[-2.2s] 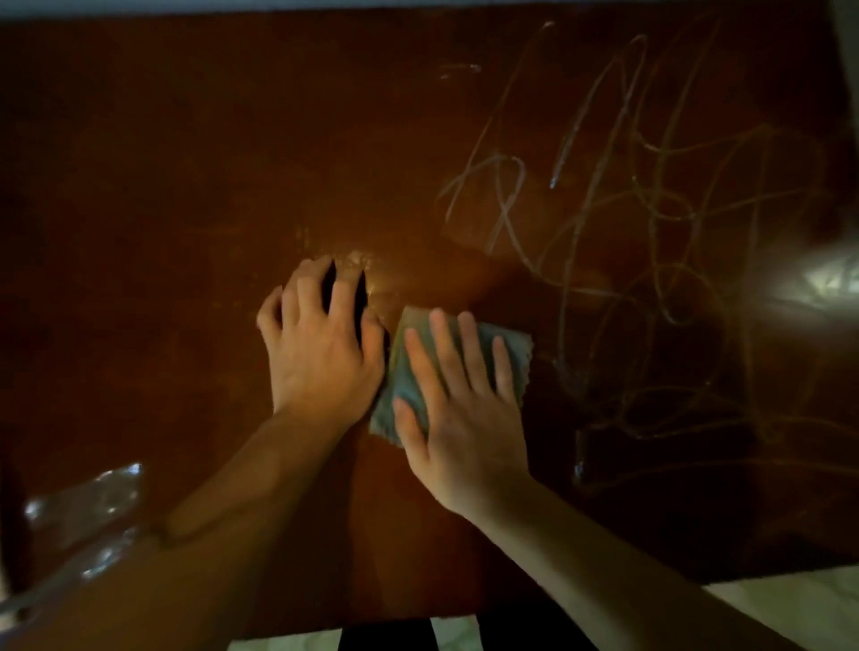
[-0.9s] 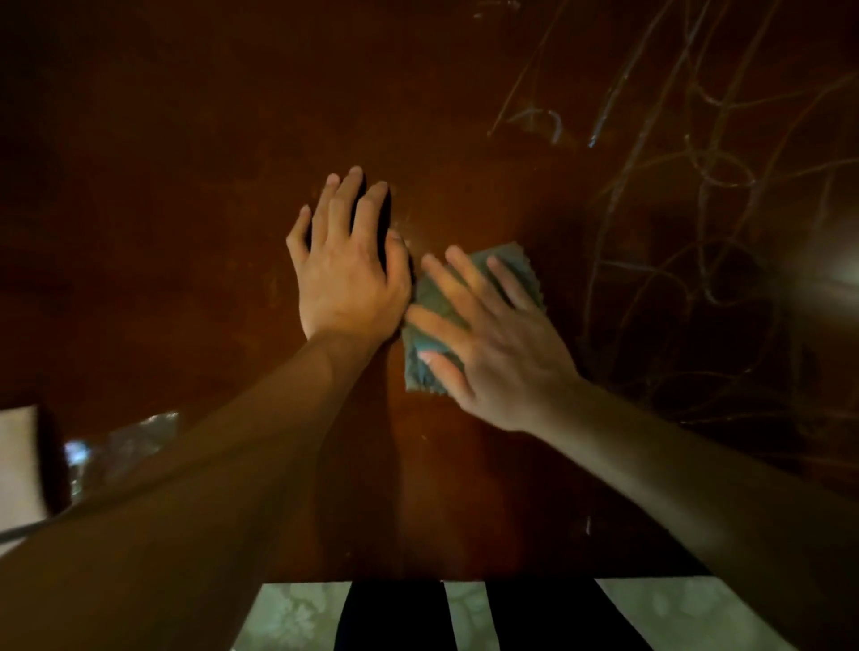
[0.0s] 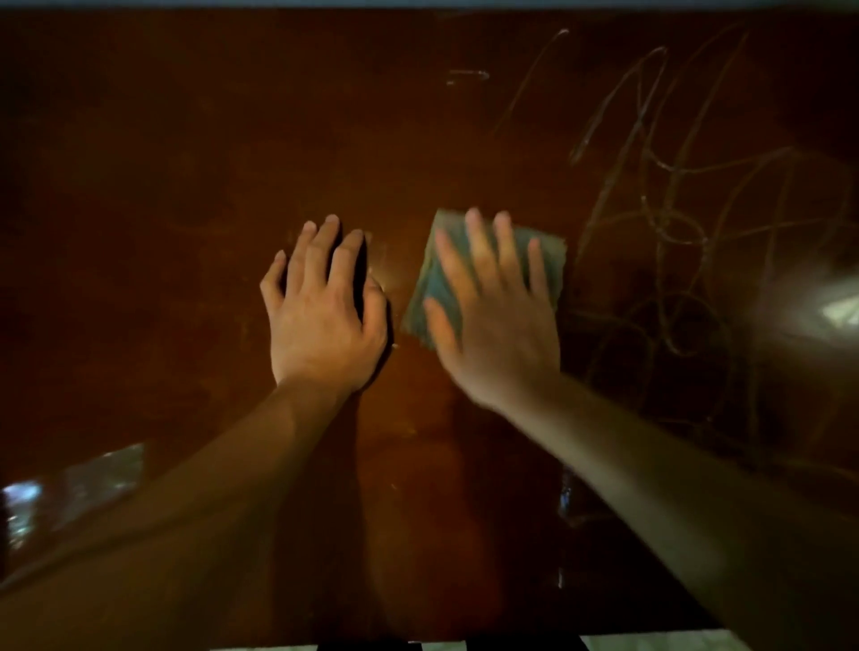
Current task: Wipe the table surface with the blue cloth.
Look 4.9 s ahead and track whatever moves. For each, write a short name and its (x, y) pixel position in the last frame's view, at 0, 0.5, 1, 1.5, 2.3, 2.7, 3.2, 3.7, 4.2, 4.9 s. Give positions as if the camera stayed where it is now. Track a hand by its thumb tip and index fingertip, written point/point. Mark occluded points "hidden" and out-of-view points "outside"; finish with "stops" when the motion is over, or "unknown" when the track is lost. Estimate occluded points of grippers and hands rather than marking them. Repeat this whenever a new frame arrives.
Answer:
blue cloth: (485, 285) (507, 185) (501, 139) (444, 170) (471, 215) (472, 227) (476, 248) (471, 310) (456, 285) (479, 360)
right hand: (435, 299)/(452, 234) (454, 197)/(474, 135) (448, 151)/(469, 91) (388, 190)/(397, 124) (420, 227)/(437, 166) (418, 239)/(436, 174) (421, 259)/(440, 194) (417, 323)/(431, 258) (400, 296)/(417, 237) (427, 358)/(459, 302)

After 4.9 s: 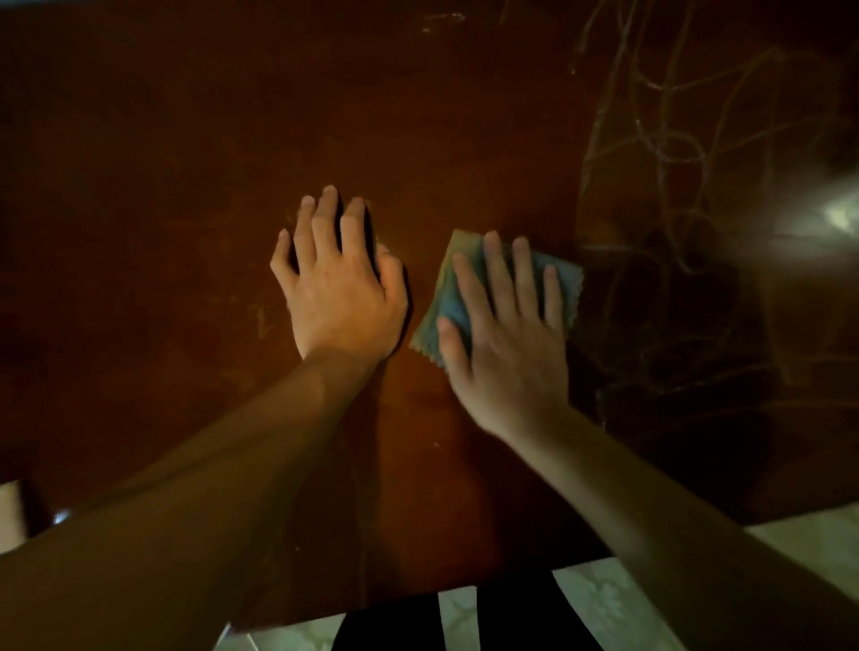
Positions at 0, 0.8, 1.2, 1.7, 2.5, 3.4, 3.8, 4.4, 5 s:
blue cloth: (498, 309) (512, 464) (513, 483) (569, 432) (545, 462) (687, 309) (711, 328) (761, 446) (663, 458)
left hand: (378, 243)/(351, 203) (518, 284)/(515, 238) (516, 284)/(510, 236) (513, 259)/(519, 245) (516, 292)/(508, 245) (531, 211)/(522, 157) (533, 215)/(527, 161) (619, 351)/(641, 318) (621, 391)/(635, 342)
right hand: (447, 315)/(469, 255) (463, 468)/(476, 402) (456, 477)/(494, 411) (519, 415)/(564, 364) (490, 460)/(518, 398) (641, 286)/(696, 250) (654, 320)/(695, 271) (717, 417)/(773, 385) (606, 437)/(658, 392)

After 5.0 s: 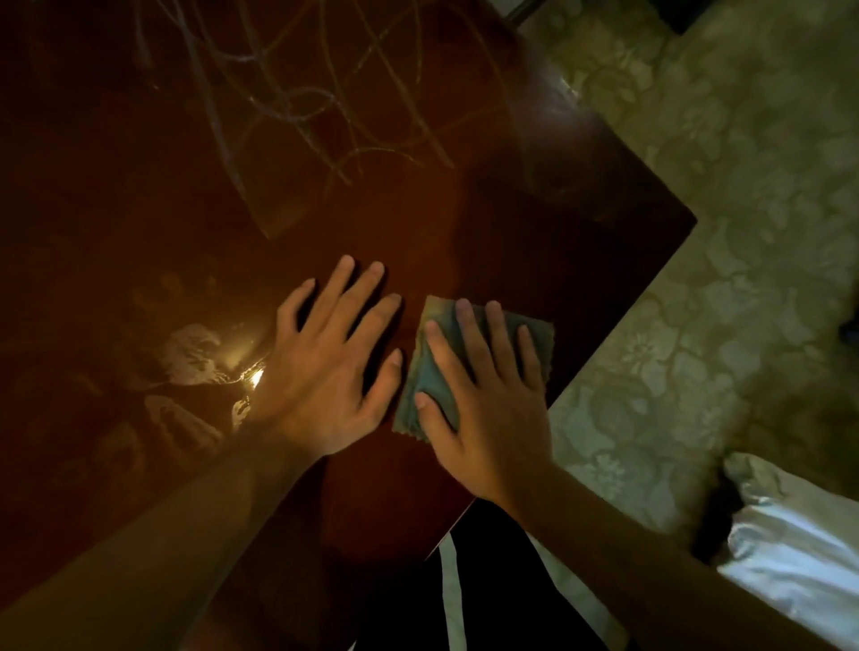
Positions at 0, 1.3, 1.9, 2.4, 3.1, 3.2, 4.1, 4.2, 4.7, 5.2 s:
blue cloth: (475, 373) (626, 203) (553, 184) (487, 175) (462, 156) (495, 97) (325, 243) (381, 165) (340, 155) (327, 128)
left hand: (395, 347)/(389, 292) (471, 297)/(444, 260) (468, 297)/(443, 267) (467, 297)/(439, 268) (464, 297)/(435, 272) (465, 297)/(435, 271) (114, 288)/(86, 255) (120, 286)/(88, 249) stops
right hand: (422, 388)/(438, 320) (589, 203)/(602, 154) (509, 195)/(513, 141) (446, 184)/(439, 126) (426, 184)/(401, 131) (459, 122)/(450, 70) (274, 271)/(268, 207) (327, 184)/(340, 123) (284, 178)/(297, 118) (271, 149)/(291, 91)

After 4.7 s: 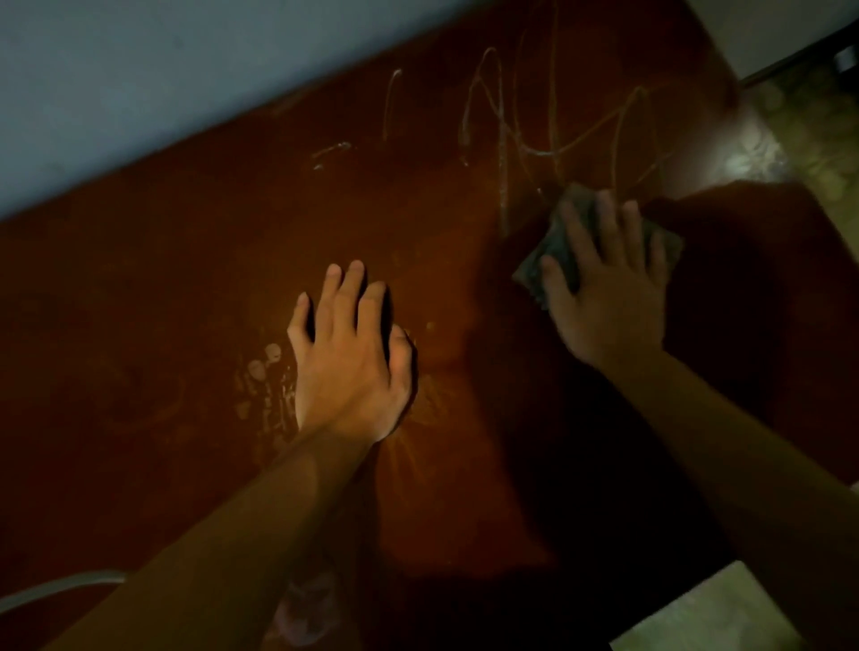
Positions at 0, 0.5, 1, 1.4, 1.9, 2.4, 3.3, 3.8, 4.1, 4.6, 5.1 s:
blue cloth: (599, 258) (596, 232) (551, 213) (451, 234) (444, 205) (432, 196) (410, 169) (401, 184) (411, 177) (416, 189) (312, 185)
right hand: (543, 265)/(563, 212) (542, 238)/(566, 188) (500, 222)/(519, 167) (407, 253)/(413, 197) (398, 225)/(400, 168) (389, 218)/(388, 162) (365, 187)/(372, 128) (361, 207)/(353, 149) (369, 200)/(366, 141) (379, 219)/(366, 163) (276, 218)/(242, 167)

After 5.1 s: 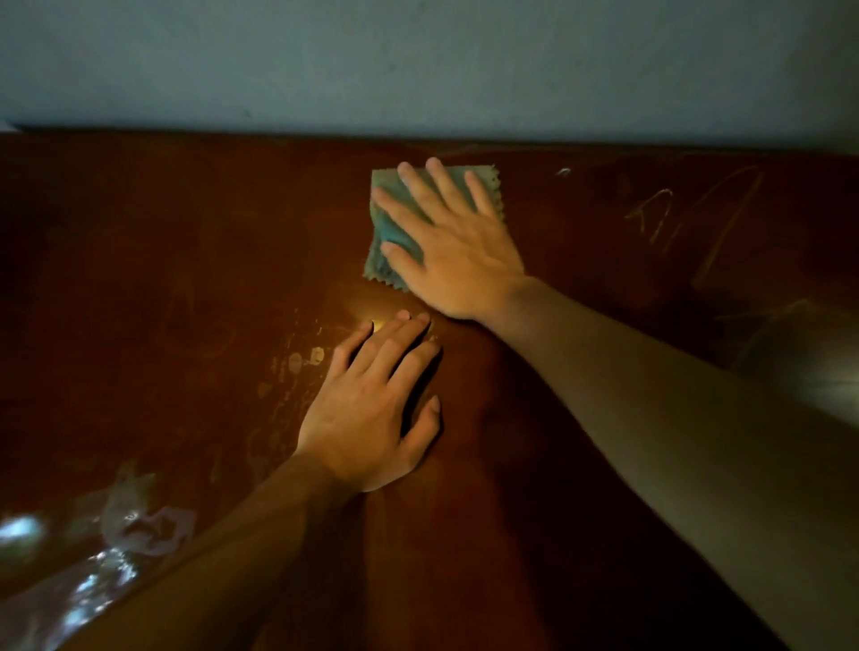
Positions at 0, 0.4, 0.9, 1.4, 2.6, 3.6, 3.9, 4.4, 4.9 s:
blue cloth: (435, 228) (480, 217) (664, 226) (748, 193) (487, 182) outside (756, 247) (725, 314) (694, 367)
left hand: (438, 396)/(432, 341) (438, 395)/(432, 342) (545, 327)/(530, 293) (553, 330)/(529, 294) (554, 335)/(530, 291) (646, 335)/(633, 294) (650, 336)/(631, 295) (650, 338)/(629, 296) (643, 341)/(628, 294)
right hand: (388, 242)/(386, 184) (430, 234)/(442, 174) (614, 225)/(637, 175) (699, 184)/(730, 138) (445, 193)/(437, 142) (839, 207)/outside (706, 251)/(715, 203) (676, 321)/(686, 267) (642, 381)/(646, 321)

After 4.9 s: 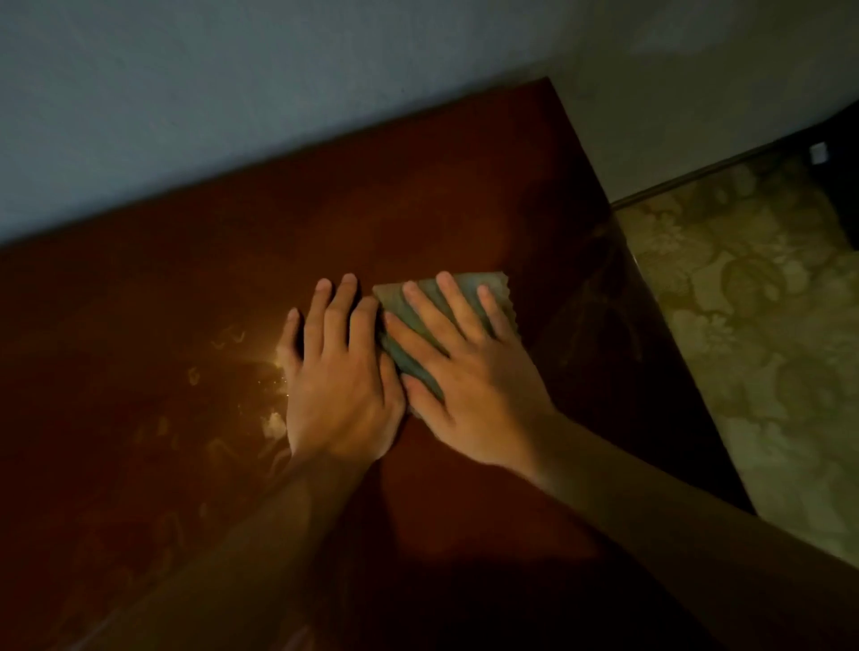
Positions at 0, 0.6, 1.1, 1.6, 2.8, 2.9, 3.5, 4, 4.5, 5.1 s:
blue cloth: (448, 344) (481, 370) (471, 429) (414, 518) outside (585, 604) (595, 628) (425, 642) outside (327, 495)
left hand: (382, 346)/(364, 300) (381, 338)/(371, 299) (393, 338)/(371, 298) (398, 344)/(380, 303) (458, 584)/(454, 519) (459, 582)/(455, 518) (462, 583)/(456, 520) (357, 611)/(372, 579) outside outside
right hand: (406, 379)/(394, 317) (439, 396)/(439, 328) (424, 453)/(426, 384) (358, 539)/(375, 462) outside/(454, 577) (526, 597)/(563, 527) (534, 628)/(554, 554) (367, 640)/(374, 566) outside (270, 512)/(309, 424)

